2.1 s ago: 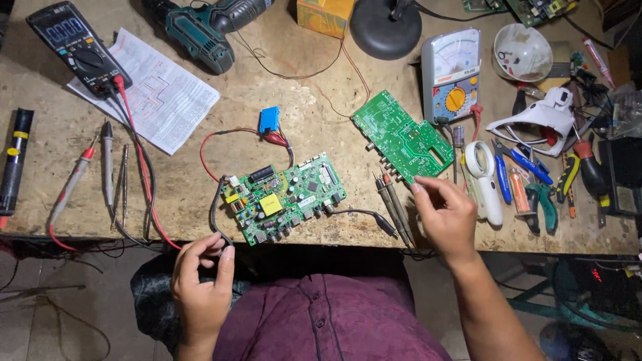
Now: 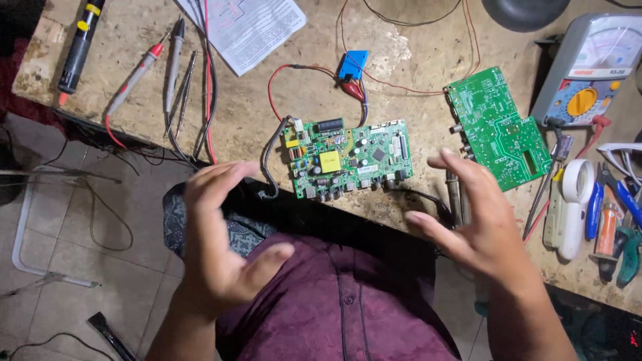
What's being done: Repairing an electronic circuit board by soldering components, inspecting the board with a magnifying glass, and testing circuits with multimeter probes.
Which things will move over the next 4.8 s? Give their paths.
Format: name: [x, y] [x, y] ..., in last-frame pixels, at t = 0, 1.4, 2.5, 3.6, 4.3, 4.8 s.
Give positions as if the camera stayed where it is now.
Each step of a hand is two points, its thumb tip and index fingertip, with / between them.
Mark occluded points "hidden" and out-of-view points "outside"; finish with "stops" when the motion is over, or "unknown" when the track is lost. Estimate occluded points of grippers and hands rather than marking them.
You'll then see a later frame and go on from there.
left hand: [279, 261]/[235, 182] [331, 200]/[285, 159] [326, 197]/[285, 157] [339, 200]/[322, 154] [347, 191]/[337, 147] [350, 193]/[342, 147]
right hand: [417, 221]/[448, 155] [404, 133]/[411, 109] [413, 124]/[417, 111] [411, 125]/[414, 109] [415, 126]/[418, 109] [404, 129]/[407, 110]

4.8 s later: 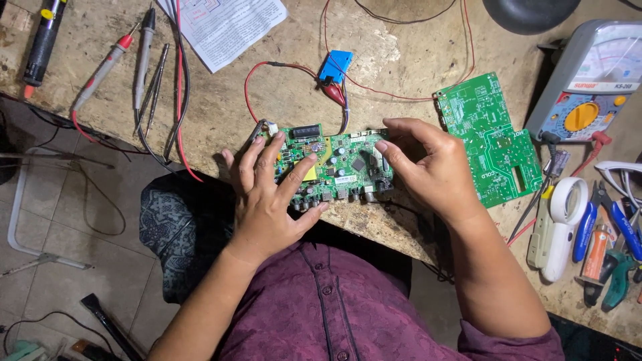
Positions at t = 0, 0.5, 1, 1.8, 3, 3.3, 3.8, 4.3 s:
left hand: [324, 204]/[316, 157] [327, 204]/[317, 157] [330, 203]/[336, 173] [316, 209]/[257, 160] [316, 205]/[260, 171] [316, 205]/[263, 174] [314, 206]/[269, 183] [313, 206]/[269, 186]
right hand: [381, 141]/[385, 121] [379, 143]/[384, 123] [381, 145]/[382, 123] [382, 144]/[387, 115] [393, 136]/[390, 121] stops

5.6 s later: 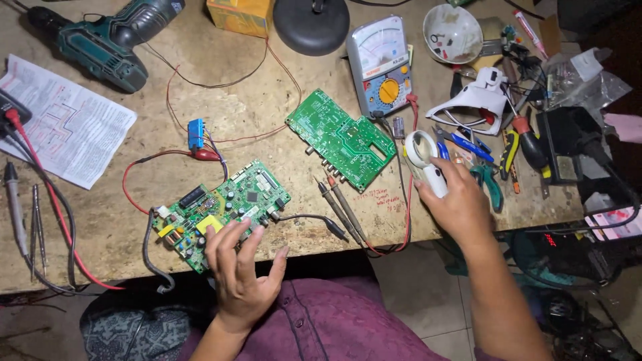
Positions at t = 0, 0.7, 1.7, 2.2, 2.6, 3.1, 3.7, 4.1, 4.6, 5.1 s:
test probe with red lead: [346, 209] [340, 215] [153, 357] [178, 208] [191, 197] [165, 200] [161, 203] [171, 208] [191, 214] [201, 206]
test probe with black lead: [338, 211] [330, 217] outside [84, 272] [101, 238] [95, 232] [93, 234] [87, 236] [105, 239] [102, 247]
white magnifying glass: [427, 164] [448, 168] stops
left hand: [285, 248]/[261, 232] [314, 243]/[310, 224] [177, 318]/[179, 304] [146, 236]/[139, 224] [165, 227]/[168, 219] [162, 226]/[170, 217] [162, 226]/[167, 217] [158, 225]/[162, 218] [163, 225]/[165, 220] [166, 232]/[169, 225]
right hand: [420, 184]/[433, 161] [340, 229]/[347, 214] [234, 341]/[215, 326] [191, 197]/[179, 171] [202, 207]/[197, 199] [196, 215]/[197, 209] [192, 216]/[192, 212] [190, 217]/[192, 213] [195, 219]/[194, 213] [207, 217]/[205, 210]

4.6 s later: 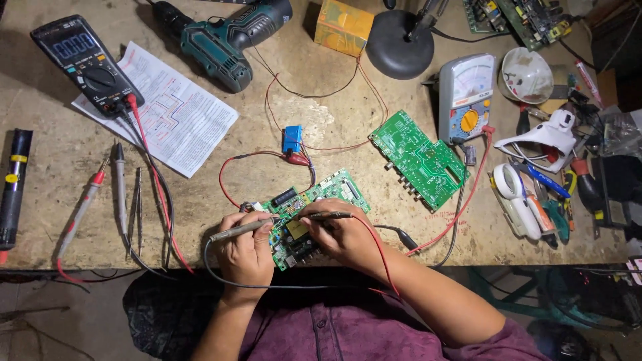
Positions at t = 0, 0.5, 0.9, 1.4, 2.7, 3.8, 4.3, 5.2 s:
test probe with red lead: [323, 216] [335, 211] [334, 211] [327, 206] [324, 199] [327, 200] [324, 206] [326, 208]
test probe with black lead: [242, 230] [244, 238] [254, 244] [259, 251] [257, 254] [254, 250] [249, 249] [247, 239]
left hand: [270, 221]/[268, 217] [271, 229]/[270, 223] [277, 230]/[275, 223] [266, 228]/[273, 225] [263, 231]/[273, 230] [266, 230]/[270, 224] stops

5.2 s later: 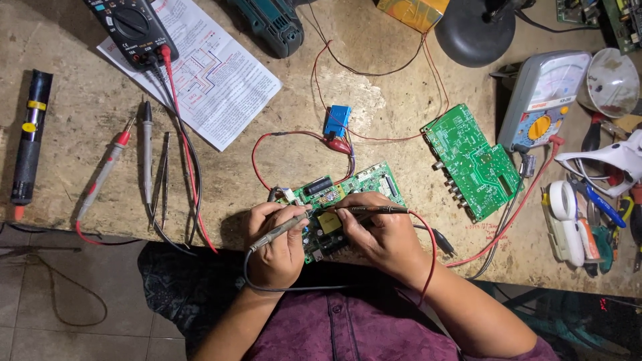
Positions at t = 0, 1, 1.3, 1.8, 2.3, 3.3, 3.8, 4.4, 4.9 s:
test probe with red lead: [371, 210] [366, 214] [364, 215] [367, 212] [372, 206] [367, 192] [374, 199] [369, 207] [367, 210]
test probe with black lead: [280, 230] [278, 230] [279, 230] [279, 230] [286, 239] [292, 253] [285, 248] [287, 241] [285, 241]
left hand: [309, 219]/[305, 212] [301, 219]/[302, 208] [301, 219]/[302, 209] [309, 219]/[306, 212] [312, 225]/[307, 217] [319, 231]/[312, 222] [312, 228]/[309, 220] [311, 224]/[307, 218] [306, 221]/[306, 212]

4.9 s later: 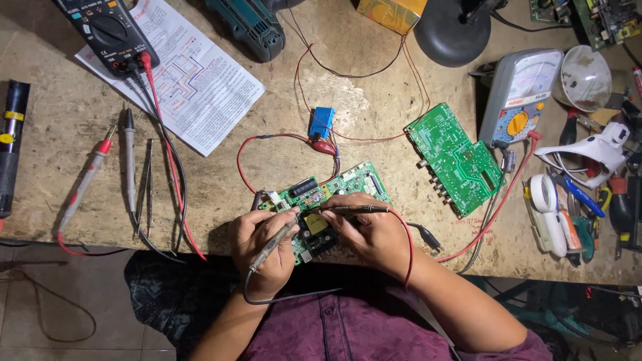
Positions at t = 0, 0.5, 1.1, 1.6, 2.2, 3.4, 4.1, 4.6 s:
green circuit board with yellow transformer: [326, 211] [326, 211] [326, 211] [331, 207] [331, 213] [339, 229] [339, 221] [337, 219]
test probe with red lead: [353, 210] [380, 229] [482, 302] [562, 213] [556, 211] stops
test probe with black lead: [273, 244] [262, 260] [463, 302] [552, 212] stops
small blue module with wires: [321, 122] [321, 122] [321, 122] [321, 122] [321, 122] [378, 146] [388, 161] [389, 163]
left hand: [293, 223]/[292, 214] [287, 233]/[291, 223] [420, 310]/[413, 275] [344, 261]/[329, 199] [338, 262]/[332, 197] [343, 266]/[353, 226] [340, 263]/[344, 211] [344, 273]/[326, 203]
right hand: [327, 217]/[325, 208] [346, 234]/[337, 223] [464, 315]/[468, 301] [580, 231]/[557, 203] [392, 164]/[383, 159] [381, 171]/[371, 163] [387, 173]/[380, 147] [388, 173]/[382, 151]

